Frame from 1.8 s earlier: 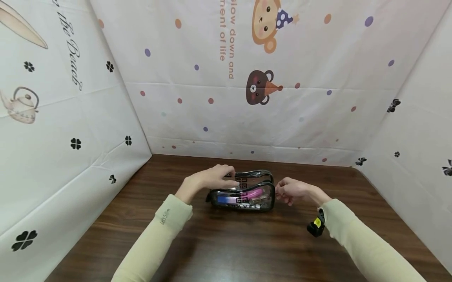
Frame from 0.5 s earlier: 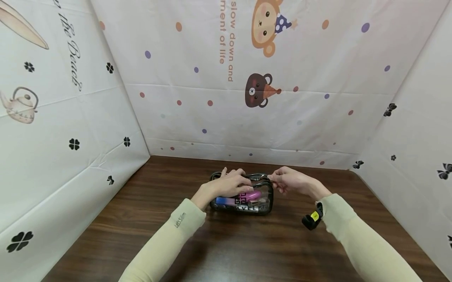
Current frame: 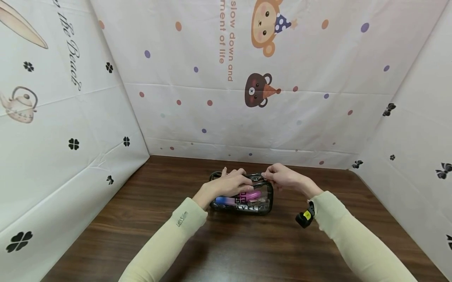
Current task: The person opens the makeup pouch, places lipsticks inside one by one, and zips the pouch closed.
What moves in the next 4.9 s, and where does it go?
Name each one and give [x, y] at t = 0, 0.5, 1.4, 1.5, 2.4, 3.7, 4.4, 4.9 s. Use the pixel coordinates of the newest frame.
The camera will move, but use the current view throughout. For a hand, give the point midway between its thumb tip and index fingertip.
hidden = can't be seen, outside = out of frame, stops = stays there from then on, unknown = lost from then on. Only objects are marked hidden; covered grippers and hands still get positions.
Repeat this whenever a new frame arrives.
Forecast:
left hand: [255, 190] [262, 179] [276, 184] [276, 184] [270, 181] [271, 178] [260, 178] [261, 177]
right hand: [267, 180] [272, 185] [270, 194] [270, 194] [269, 189] [269, 191] [269, 190] [269, 179]

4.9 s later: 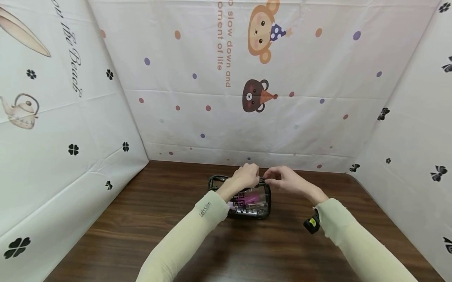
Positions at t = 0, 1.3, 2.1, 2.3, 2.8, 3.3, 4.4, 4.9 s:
left hand: [259, 180] [247, 180] [241, 179] [240, 179] [239, 179] [235, 179] [225, 173] [225, 172]
right hand: [267, 182] [268, 186] [263, 182] [254, 183] [251, 184] [252, 184] [253, 184] [237, 182]

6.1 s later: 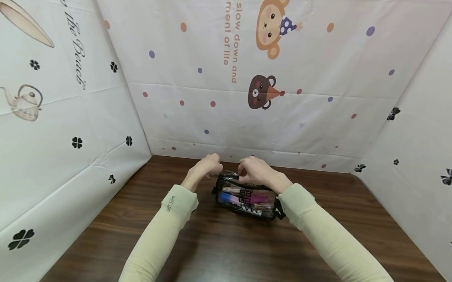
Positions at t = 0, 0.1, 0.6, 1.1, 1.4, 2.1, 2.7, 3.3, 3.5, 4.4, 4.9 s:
left hand: [218, 170] [218, 170] [216, 176] [217, 178] [220, 178] [219, 178] [217, 181] [219, 183] [226, 183] [226, 186] [224, 190]
right hand: [241, 181] [241, 180] [243, 180] [243, 180] [232, 178] [228, 179] [230, 177] [229, 176] [231, 171] [262, 171] [264, 176]

